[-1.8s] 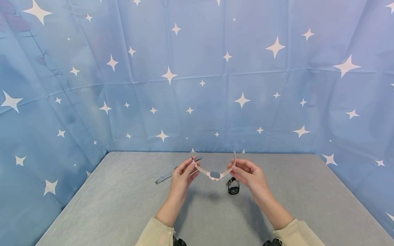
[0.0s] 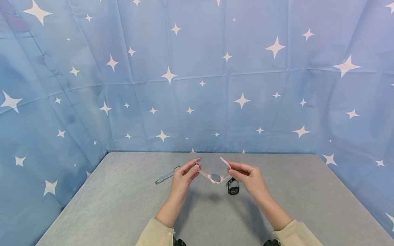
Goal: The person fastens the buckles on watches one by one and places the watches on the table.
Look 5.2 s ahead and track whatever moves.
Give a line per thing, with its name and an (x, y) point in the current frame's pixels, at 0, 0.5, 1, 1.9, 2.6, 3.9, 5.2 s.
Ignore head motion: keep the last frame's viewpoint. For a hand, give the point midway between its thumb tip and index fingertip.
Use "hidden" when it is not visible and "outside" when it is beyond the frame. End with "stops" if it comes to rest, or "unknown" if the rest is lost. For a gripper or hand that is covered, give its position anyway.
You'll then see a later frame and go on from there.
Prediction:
left hand: (204, 163) (204, 163) (205, 164) (207, 165) (208, 166) (209, 167) (212, 168)

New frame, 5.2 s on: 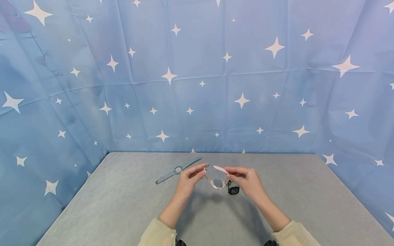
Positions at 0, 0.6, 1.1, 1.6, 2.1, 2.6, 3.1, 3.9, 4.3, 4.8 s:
pink wristwatch: (217, 183) (218, 184) (218, 184) (218, 185) (217, 185) (218, 185) (218, 186) (220, 187) (221, 188) (223, 190)
left hand: (212, 168) (213, 169) (214, 170) (215, 170) (215, 171) (217, 173) (218, 173) (216, 174) (217, 175) (220, 179)
right hand: (231, 173) (230, 174) (229, 175) (229, 175) (228, 176) (227, 176) (227, 177) (227, 177) (226, 179) (219, 179)

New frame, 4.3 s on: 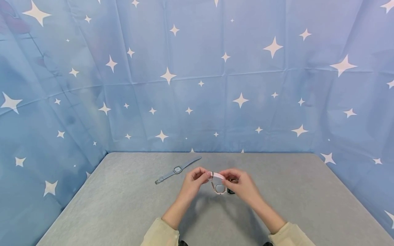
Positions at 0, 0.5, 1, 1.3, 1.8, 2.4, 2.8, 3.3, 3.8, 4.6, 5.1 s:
left hand: (216, 174) (219, 178) (218, 178) (216, 177) (215, 175) (213, 174) (213, 173) (212, 173) (212, 174) (213, 176) (220, 184)

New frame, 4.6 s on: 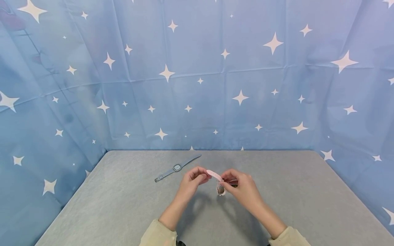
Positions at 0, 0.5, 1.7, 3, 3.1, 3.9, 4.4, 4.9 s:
left hand: (213, 175) (219, 182) (224, 183) (226, 184) stops

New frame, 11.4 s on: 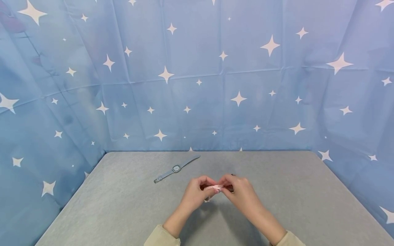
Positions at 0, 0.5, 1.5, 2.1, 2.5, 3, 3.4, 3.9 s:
left hand: (223, 188) (223, 188) (220, 183) (220, 183) (218, 185) (214, 182) stops

